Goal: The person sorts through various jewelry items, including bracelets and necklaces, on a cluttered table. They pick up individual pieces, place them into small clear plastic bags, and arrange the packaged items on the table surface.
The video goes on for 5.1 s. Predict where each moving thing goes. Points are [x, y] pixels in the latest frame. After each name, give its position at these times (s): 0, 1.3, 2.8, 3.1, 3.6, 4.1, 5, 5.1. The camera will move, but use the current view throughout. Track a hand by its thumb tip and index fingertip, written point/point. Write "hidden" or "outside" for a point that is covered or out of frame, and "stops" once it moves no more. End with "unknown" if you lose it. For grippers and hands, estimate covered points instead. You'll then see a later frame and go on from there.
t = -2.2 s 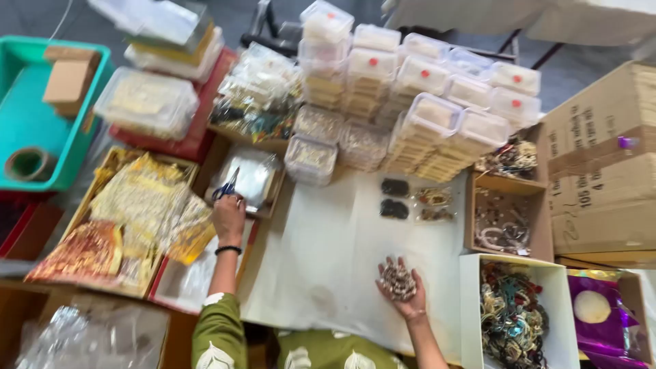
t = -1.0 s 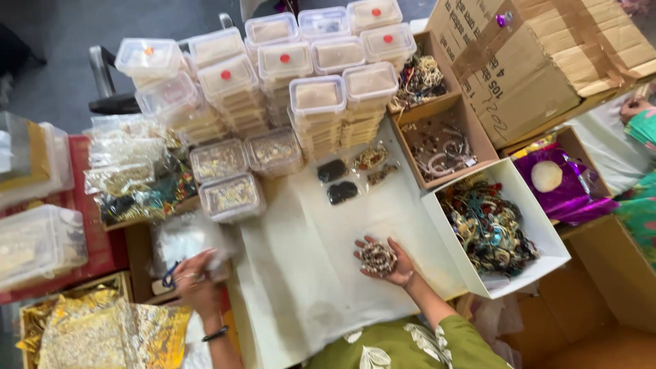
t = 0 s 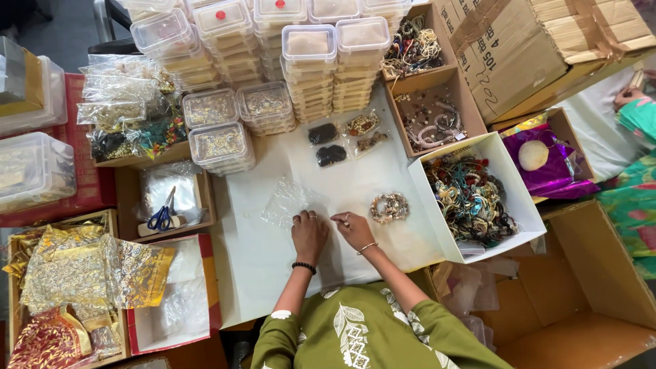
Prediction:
brown and white beaded necklace: [388, 208] [388, 208] [376, 205] [366, 205] [329, 212] [336, 213] stops
small clear plastic bag: [288, 203] [292, 203] [297, 200] [298, 205] [308, 212] [322, 205] [307, 208] [306, 210]
left hand: [317, 223]/[312, 215] [307, 217]/[306, 214] [320, 223]/[320, 216] [321, 216]/[321, 215] [325, 214]/[323, 213] [332, 216]/[333, 215] [323, 214]/[323, 213] [321, 214]/[323, 212]
right hand: [338, 222]/[332, 217] [322, 237]/[313, 226] [358, 212]/[380, 189] [359, 206]/[360, 198] [345, 202]/[338, 199] [334, 237]/[332, 221] [341, 232]/[336, 224] [342, 233]/[337, 224]

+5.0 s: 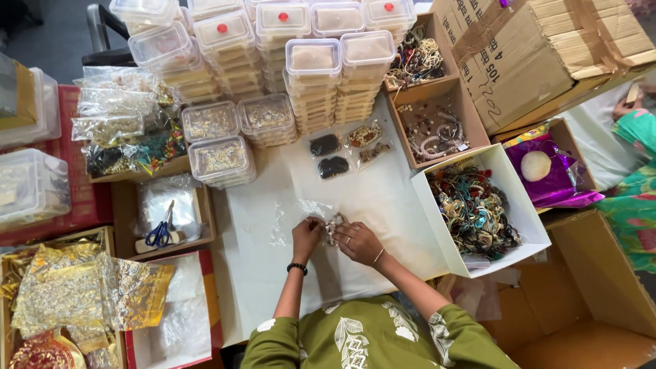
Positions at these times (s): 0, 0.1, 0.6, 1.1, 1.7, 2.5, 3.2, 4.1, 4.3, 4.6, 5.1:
brown and white beaded necklace: [334, 228] [333, 227] [335, 219] [330, 224] [330, 226] [334, 225] [315, 216] [312, 223] [310, 224] [308, 223] [302, 218]
small clear plastic bag: [304, 218] [303, 220] [318, 205] [302, 206] [310, 204] [296, 218] [278, 209] [275, 228] [274, 228] [277, 221] [275, 218]
left hand: [320, 224]/[321, 222] [319, 224]/[321, 222] [329, 222]/[330, 220] [322, 224]/[322, 219] [317, 220]/[317, 216] [299, 242]/[292, 242] [300, 232]/[295, 238] [308, 222]/[295, 215] [305, 225]/[293, 216] [304, 220]/[300, 219] [307, 224]/[305, 222]
right hand: [339, 243]/[335, 235] [341, 243]/[335, 234] [329, 254]/[328, 236] [334, 240]/[332, 229] [337, 256]/[324, 232] [345, 242]/[352, 221] [326, 218]/[328, 215] [320, 228]/[317, 219] [318, 227]/[314, 218] [312, 224]/[307, 217] [321, 220]/[313, 223]

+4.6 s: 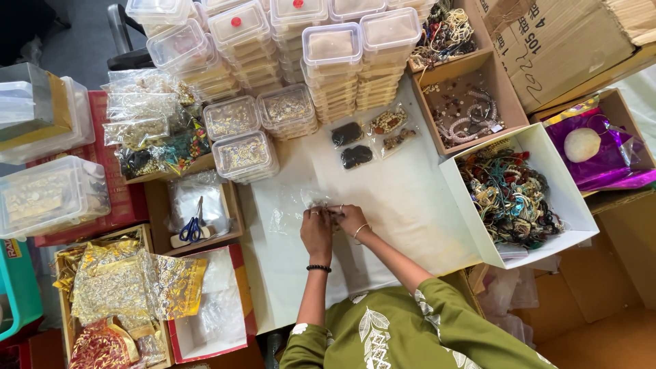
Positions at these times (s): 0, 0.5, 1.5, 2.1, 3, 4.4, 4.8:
brown and white beaded necklace: [328, 214] [322, 209] [301, 216] [317, 236] [334, 251] [345, 216] [347, 218]
small clear plastic bag: [297, 212] [296, 209] [293, 229] [305, 242] [333, 251] [347, 224] [347, 220]
left hand: [325, 212]/[321, 210] [327, 215]/[325, 213] [318, 236]/[321, 237] [323, 248]/[320, 255] [304, 259]/[308, 256] [329, 241]/[334, 236] [333, 249]/[336, 240]
right hand: [332, 214]/[328, 207] [342, 209]/[334, 212] [343, 194]/[325, 207] [361, 223]/[340, 222] [357, 237]/[360, 233] [369, 228]/[362, 224] [380, 236]/[373, 231]

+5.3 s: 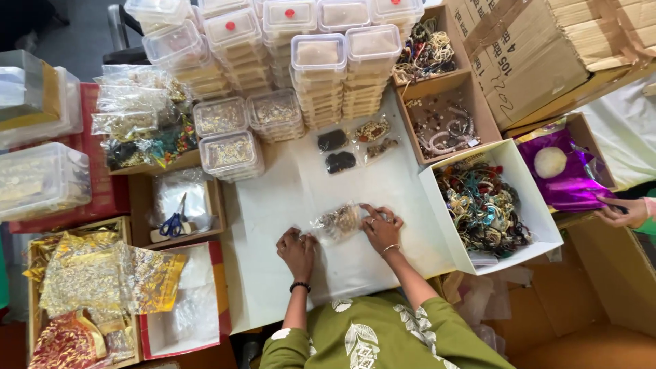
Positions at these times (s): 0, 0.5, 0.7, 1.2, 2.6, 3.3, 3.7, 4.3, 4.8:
brown and white beaded necklace: [338, 219] [343, 216] [361, 215] [384, 159] [388, 147] stops
small clear plastic bag: [336, 222] [340, 217] [361, 215] [384, 159] [388, 147] stops
tangled bunch of necklaces: [483, 207] [483, 207] [483, 207] [483, 207] [483, 207] [483, 207] [483, 202] [484, 186] [483, 194]
left hand: [310, 237]/[314, 240] [353, 245]/[351, 224] [346, 230]/[353, 215] [371, 162]/[368, 155] [335, 216]/[327, 206] [326, 241]/[323, 225] [319, 234]/[316, 224] [317, 225]/[316, 216] [319, 227]/[317, 218]
right hand: [362, 224]/[362, 227] [362, 220]/[365, 225] [377, 206]/[373, 213] [395, 206]/[398, 201] [494, 204]/[477, 199] [488, 146]/[496, 147] [450, 195]/[480, 177] [504, 167]/[513, 155] [465, 171]/[470, 168]

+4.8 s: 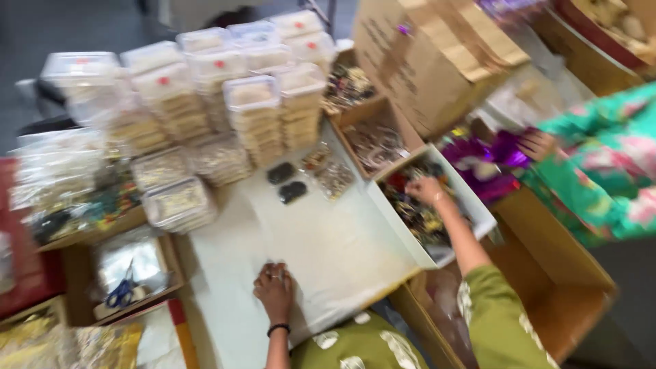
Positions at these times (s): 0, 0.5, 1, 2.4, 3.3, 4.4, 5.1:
silver necklace with blue accents and cord: hidden hidden [356, 216] [319, 229] [305, 238] [306, 251] [309, 253]
dark blue bead necklace: hidden hidden hidden [272, 283] [233, 278] [223, 279] [223, 279]
left hand: [284, 274]/[281, 265] [280, 277]/[278, 268] [298, 240]/[313, 233] [269, 261]/[265, 253] [261, 268]/[257, 262] [290, 249]/[293, 248] [303, 278]/[303, 269]
right hand: [405, 191]/[408, 187] [413, 174]/[421, 178] [368, 197]/[358, 197] [330, 220]/[325, 219] [347, 220]/[330, 218] [314, 245]/[308, 236] [337, 259]/[322, 260]

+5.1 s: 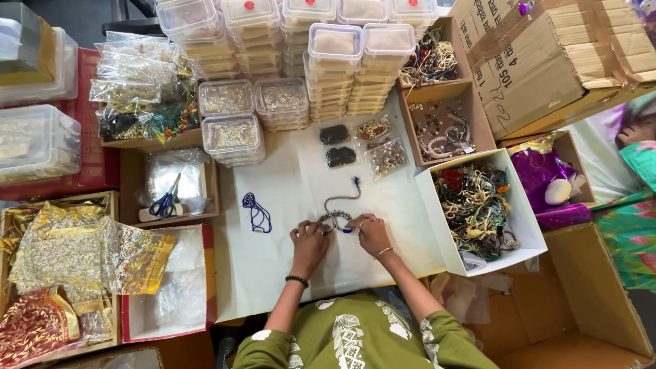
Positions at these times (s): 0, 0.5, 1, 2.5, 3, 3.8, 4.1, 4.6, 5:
silver necklace with blue accents and cord: [337, 216] [337, 221] [340, 229] [328, 215] [317, 191] [315, 215] [318, 212] [323, 206] [332, 202]
left hand: [325, 238]/[328, 230] [328, 238]/[328, 234] [327, 225]/[329, 225] [321, 202]/[341, 214] [291, 195]/[319, 180] [292, 207]/[316, 192] [311, 211]/[331, 194] [298, 197]/[317, 183] [312, 187]/[334, 186]
right hand: [362, 231]/[347, 227] [351, 234]/[349, 231] [351, 222]/[347, 221] [326, 194]/[328, 193] [330, 213]/[327, 205] [321, 215]/[324, 212] [330, 199]/[327, 198] [345, 218]/[343, 219] [346, 216]/[348, 206]

